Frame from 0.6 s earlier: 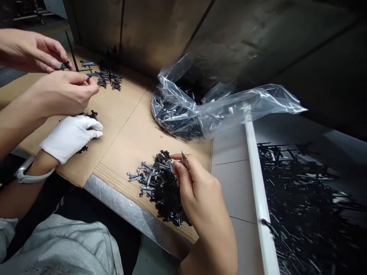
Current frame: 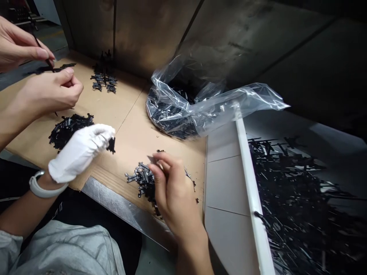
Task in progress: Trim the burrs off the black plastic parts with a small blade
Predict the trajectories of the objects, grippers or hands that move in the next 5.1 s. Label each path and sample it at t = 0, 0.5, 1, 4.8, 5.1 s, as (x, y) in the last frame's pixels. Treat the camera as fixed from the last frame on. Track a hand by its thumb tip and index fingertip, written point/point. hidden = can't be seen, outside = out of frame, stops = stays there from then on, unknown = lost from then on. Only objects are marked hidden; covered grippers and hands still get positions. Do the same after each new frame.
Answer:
small metal blade: (155, 162) (140, 173) (135, 177) (142, 182) (140, 180)
black plastic part: (111, 144) (133, 171) (126, 178) hidden hidden
black plastic part: hidden (110, 142) (110, 142) (133, 179) (133, 175)
right hand: (153, 163)/(148, 156) (126, 184)/(132, 165) (127, 189)/(131, 170) (141, 184)/(134, 163) (140, 181)/(133, 161)

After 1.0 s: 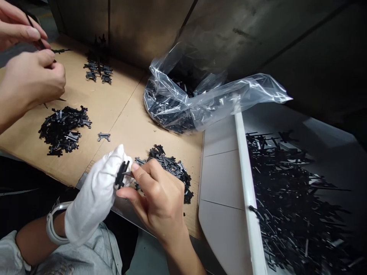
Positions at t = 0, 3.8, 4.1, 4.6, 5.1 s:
small metal blade: (130, 175) (137, 180) (136, 177) (134, 172) (131, 176)
black plastic part: (104, 137) (127, 176) (128, 173) (127, 169) (124, 169)
left hand: (119, 174)/(123, 153) (131, 165)/(131, 152) (128, 166)/(132, 151) (126, 163)/(134, 150) (129, 164)/(136, 153)
right hand: (121, 188)/(127, 167) (137, 181)/(129, 159) (136, 178)/(128, 158) (135, 174)/(128, 158) (132, 179)/(125, 156)

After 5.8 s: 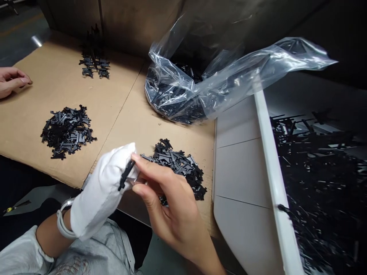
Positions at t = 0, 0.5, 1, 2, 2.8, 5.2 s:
small metal blade: (133, 182) (135, 176) (131, 186) (171, 181) (190, 166) (132, 193)
black plastic part: (126, 174) (126, 173) (124, 176) (130, 183) hidden hidden
left hand: (127, 165)/(136, 150) (130, 164)/(138, 148) (125, 169)/(136, 148) (138, 172)/(146, 173) (80, 146)/(82, 141) unknown
right hand: (133, 182)/(122, 160) (136, 179)/(125, 160) (131, 186)/(120, 161) (139, 172)/(136, 180) (168, 158)/(168, 169) (124, 196)/(113, 166)

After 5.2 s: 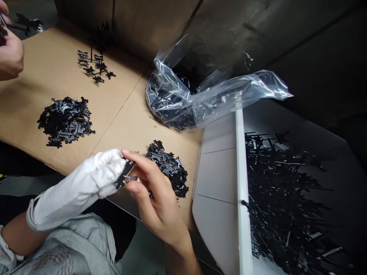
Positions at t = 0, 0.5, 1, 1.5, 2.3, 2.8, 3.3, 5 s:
small metal blade: (132, 179) (131, 177) (167, 177) (173, 159) (174, 162) (152, 163) (158, 167) (140, 179)
right hand: (124, 181)/(116, 154) (130, 178)/(113, 157) (125, 174)/(132, 168) (158, 158)/(162, 160) (158, 154)/(160, 155) (132, 156)/(130, 155) (133, 159)/(132, 158) (135, 182)/(130, 147)

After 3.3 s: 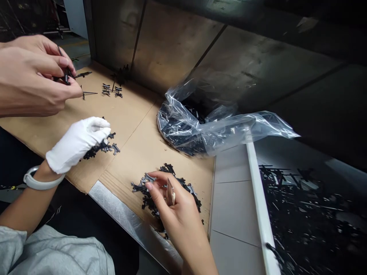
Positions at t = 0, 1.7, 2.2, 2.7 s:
small metal blade: (170, 192) (157, 201) (158, 199) (158, 197)
black plastic part: (107, 133) hidden (151, 190) (146, 190)
right hand: (146, 181)/(144, 179) (151, 204)/(148, 170) (154, 204)/(152, 169) (155, 198)/(146, 167)

